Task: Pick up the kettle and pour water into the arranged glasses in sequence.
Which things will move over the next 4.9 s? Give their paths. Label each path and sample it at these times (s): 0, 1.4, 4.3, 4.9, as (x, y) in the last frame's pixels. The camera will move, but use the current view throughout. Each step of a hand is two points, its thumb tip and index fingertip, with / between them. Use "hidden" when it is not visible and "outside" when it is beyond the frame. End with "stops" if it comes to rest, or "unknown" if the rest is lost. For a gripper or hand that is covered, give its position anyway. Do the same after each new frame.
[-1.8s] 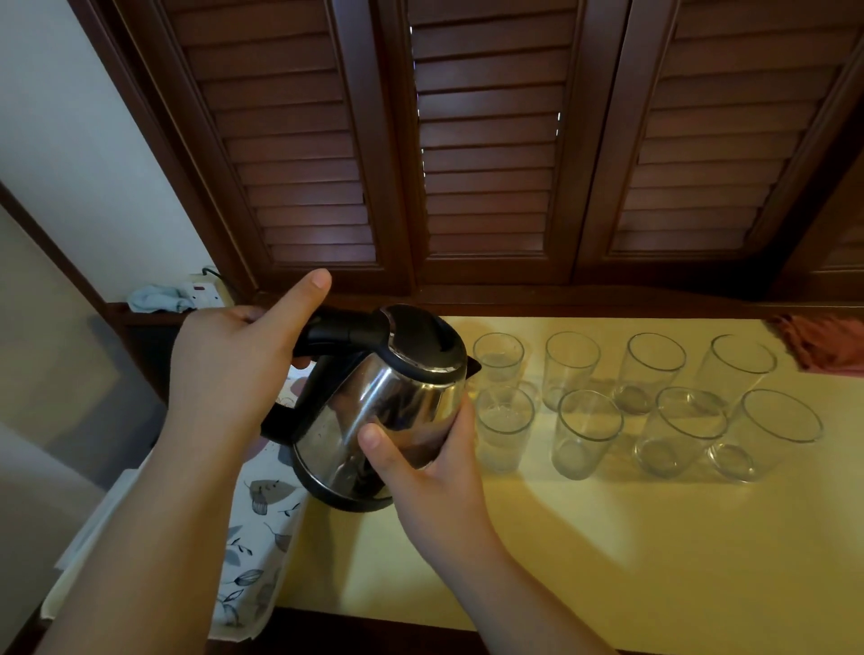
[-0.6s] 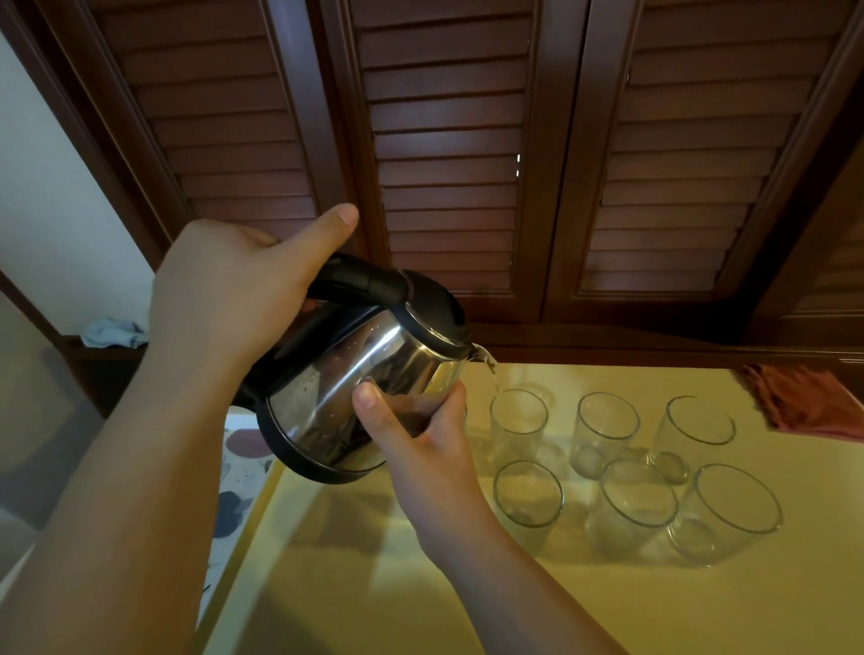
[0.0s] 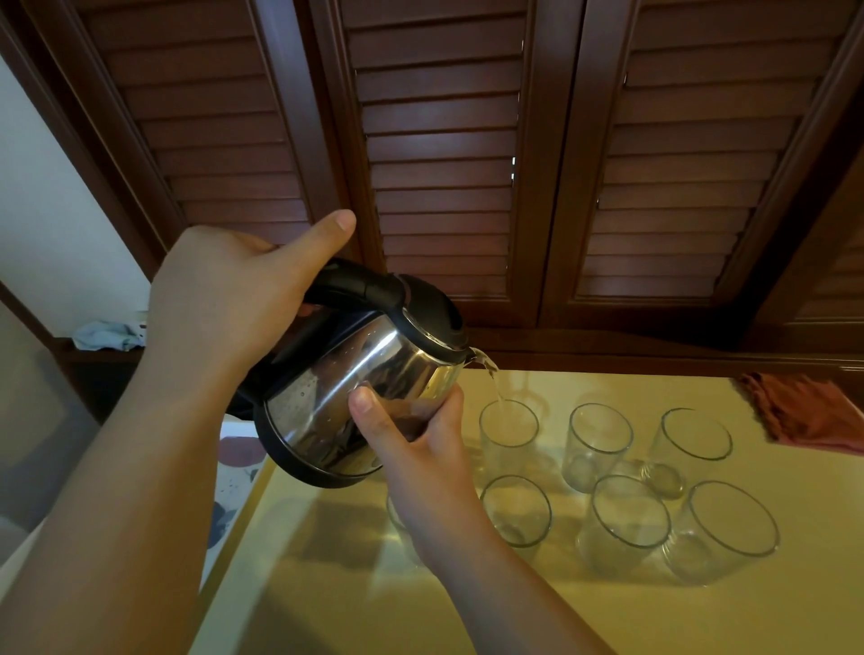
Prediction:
stainless steel electric kettle: (359, 381) (366, 380) (303, 483) (311, 497)
left hand: (351, 198)/(312, 297) (368, 205)/(321, 299) unknown
right hand: (349, 421)/(397, 362) (357, 416)/(403, 360) (271, 536)/(363, 454) (288, 539)/(372, 447)

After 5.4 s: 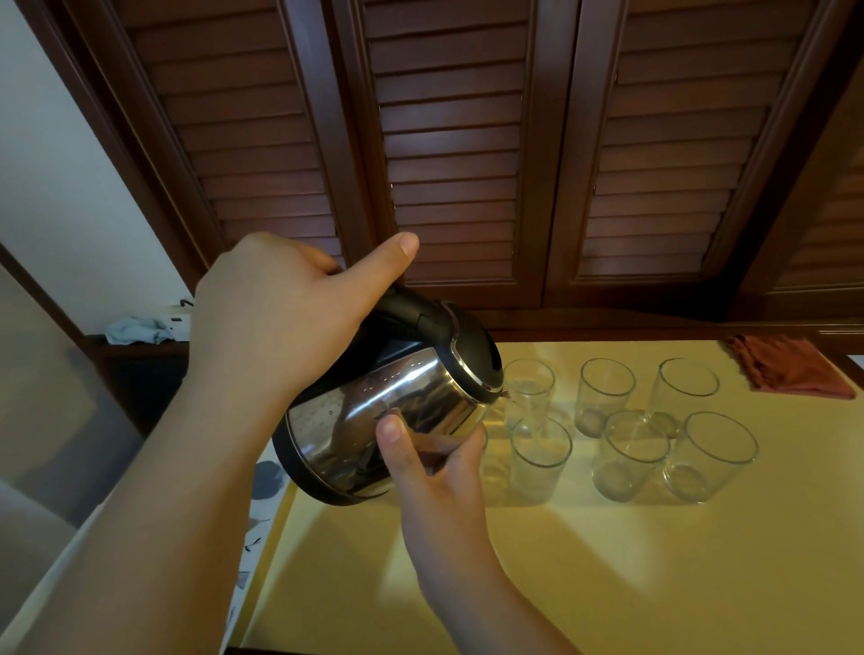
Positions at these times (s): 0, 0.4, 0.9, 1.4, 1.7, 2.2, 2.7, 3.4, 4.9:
stainless steel electric kettle: (387, 402) (382, 404) (396, 402) (418, 399) (453, 362) (522, 338) (543, 330) (546, 324) (556, 324)
left hand: (418, 222)/(356, 319) (412, 228)/(353, 323) (427, 221)/(367, 321) (423, 220)/(370, 313) (403, 187)/(366, 286) (562, 164)/(485, 266) (589, 166)/(509, 261) (590, 168)/(518, 254) (606, 170)/(530, 253)
right hand: (377, 434)/(430, 385) (371, 440)/(422, 387) (385, 441)/(431, 382) (400, 437)/(446, 374) (429, 403)/(480, 331) (508, 374)/(523, 328) (531, 353)/(540, 324) (541, 352)/(543, 320) (548, 351)/(546, 322)

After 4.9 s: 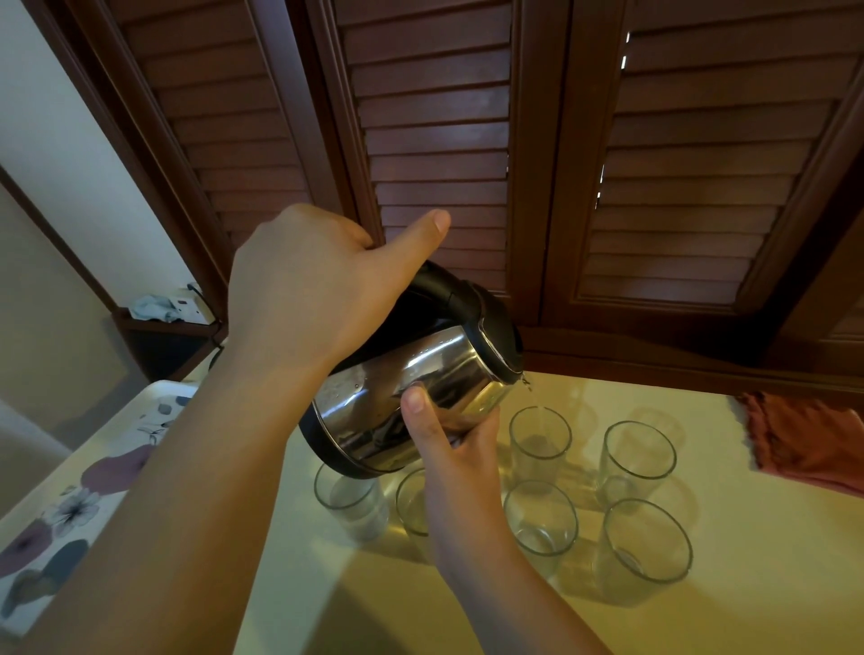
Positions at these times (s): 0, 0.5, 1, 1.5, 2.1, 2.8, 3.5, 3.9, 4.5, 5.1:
stainless steel electric kettle: (409, 381) (406, 382) (405, 382) (390, 386) (306, 430) (311, 432) (327, 438) (327, 439) (337, 440) (336, 442)
left hand: (452, 201)/(383, 293) (446, 202)/(382, 297) (422, 211)/(359, 310) (347, 242)/(306, 344) (381, 248)/(300, 341) (406, 271)/(326, 346) (424, 271)/(346, 349) (425, 272)/(347, 350) (444, 272)/(366, 351) (443, 273)/(356, 354)
right hand: (396, 412)/(439, 367) (392, 412)/(439, 363) (387, 404)/(444, 362) (350, 428)/(434, 357) (258, 473)/(393, 391) (267, 475)/(419, 400) (281, 490)/(437, 406) (284, 487)/(437, 407) (292, 496)/(439, 408) (288, 501)/(437, 408)

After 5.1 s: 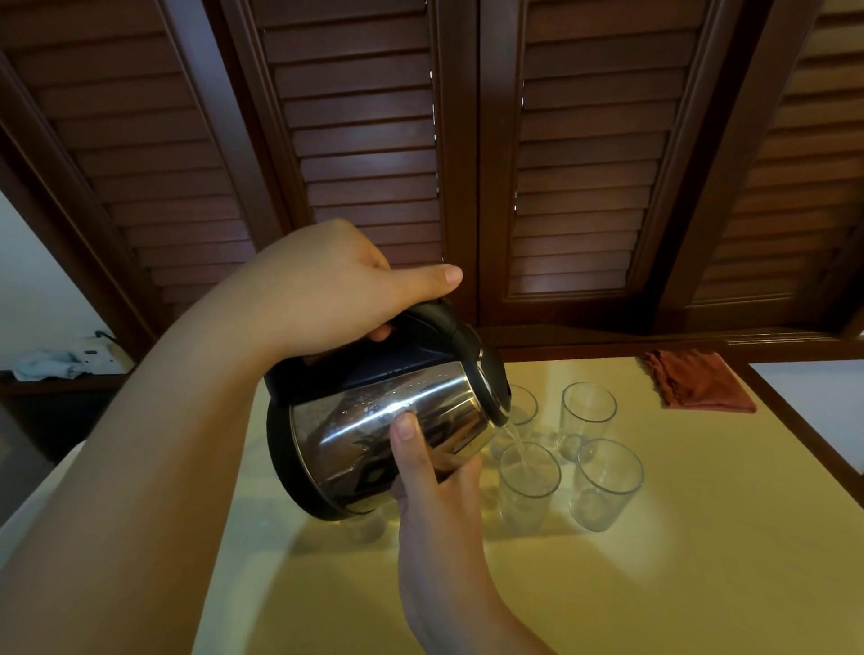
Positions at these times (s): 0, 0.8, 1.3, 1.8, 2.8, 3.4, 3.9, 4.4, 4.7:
stainless steel electric kettle: (386, 415) (419, 379) (484, 340) (516, 341) stops
left hand: (467, 260)/(392, 338) (420, 227)/(362, 323) (541, 188)/(480, 265) (596, 213)/(537, 266) (605, 220)/(546, 272) (603, 225)/(543, 278) stops
right hand: (378, 454)/(443, 386) (388, 416)/(444, 355) (495, 353)/(504, 331) (532, 342)/(518, 337) (545, 347)/(525, 339) (545, 352)/(519, 345) (532, 350)/(525, 341) (540, 348)/(520, 341) (541, 350)/(521, 341)

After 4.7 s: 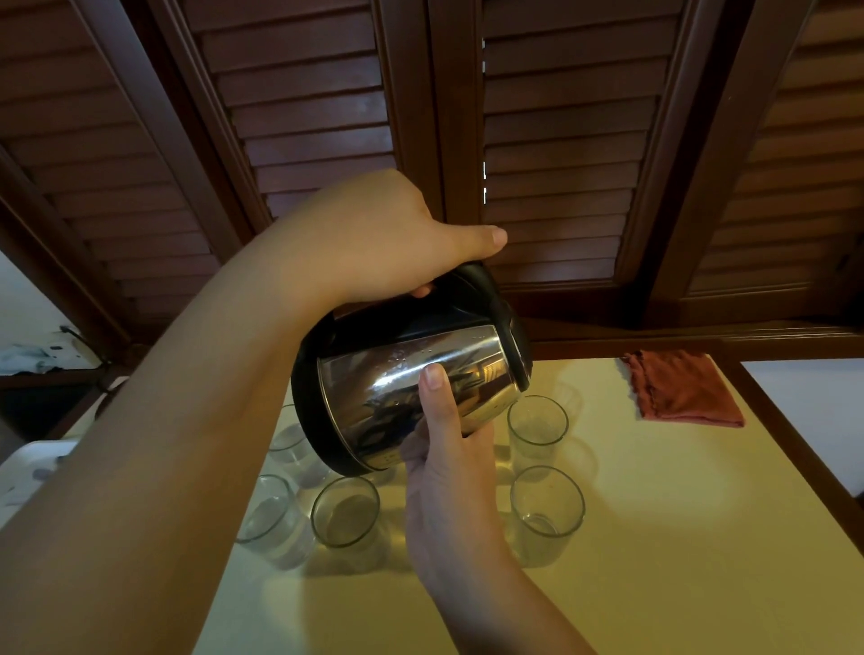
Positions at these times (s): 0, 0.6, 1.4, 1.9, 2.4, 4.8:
stainless steel electric kettle: (410, 374) (407, 373) (313, 449) (353, 474) (402, 465) (412, 456)
left hand: (509, 222)/(433, 292) (502, 219)/(429, 293) (384, 247)/(316, 351) (496, 287)/(387, 370) (557, 297)/(442, 368) unknown
right hand: (413, 387)/(439, 358) (405, 387)/(436, 357) (285, 487)/(398, 403) (336, 488)/(412, 428) (421, 511)/(430, 475) (445, 514)/(434, 462)

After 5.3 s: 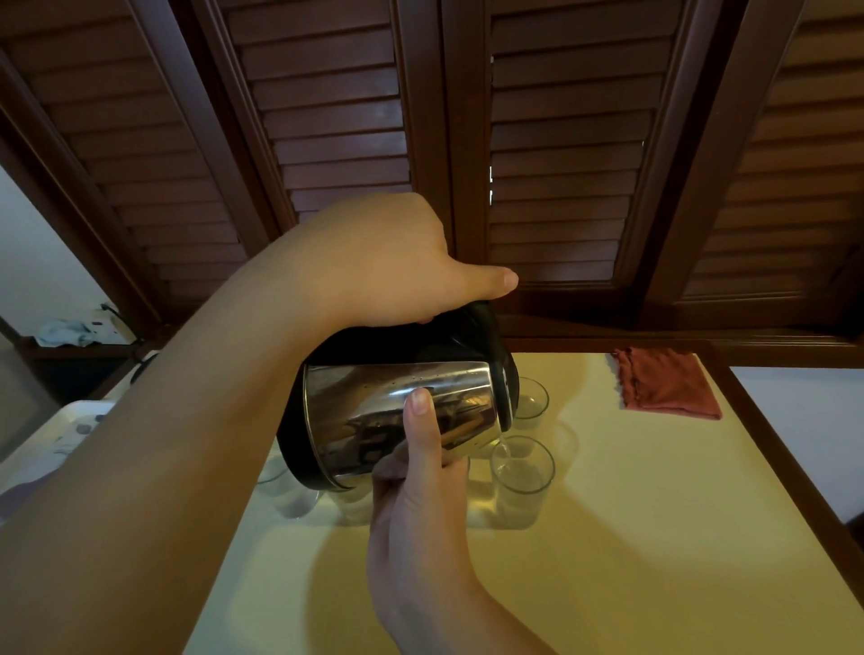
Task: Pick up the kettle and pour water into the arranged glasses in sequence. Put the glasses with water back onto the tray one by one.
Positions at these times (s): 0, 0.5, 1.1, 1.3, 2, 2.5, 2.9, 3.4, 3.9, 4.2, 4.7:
stainless steel electric kettle: (397, 400) (394, 410) (384, 381) (340, 346) (1, 222) (73, 289) (96, 325) (97, 333) (96, 334) (123, 336) (15, 335)
left hand: (518, 264)/(428, 318) (508, 271)/(424, 324) (352, 227)/(324, 321) (237, 212)/(262, 294) outside (7, 240)/(30, 269) (59, 286)/(59, 303) (68, 291)/(69, 312) (55, 291)/(84, 311) (39, 302)/(69, 310) (124, 387)/(117, 341)
right hand: (410, 410)/(429, 389) (401, 439)/(437, 398) (331, 425)/(430, 339) (287, 392)/(410, 299) (1, 116)/(95, 163) (104, 236)/(167, 253) (119, 283)/(173, 294) (121, 298)/(170, 310) (103, 316)/(160, 312) (85, 333)/(143, 285) (176, 370)/(217, 321)

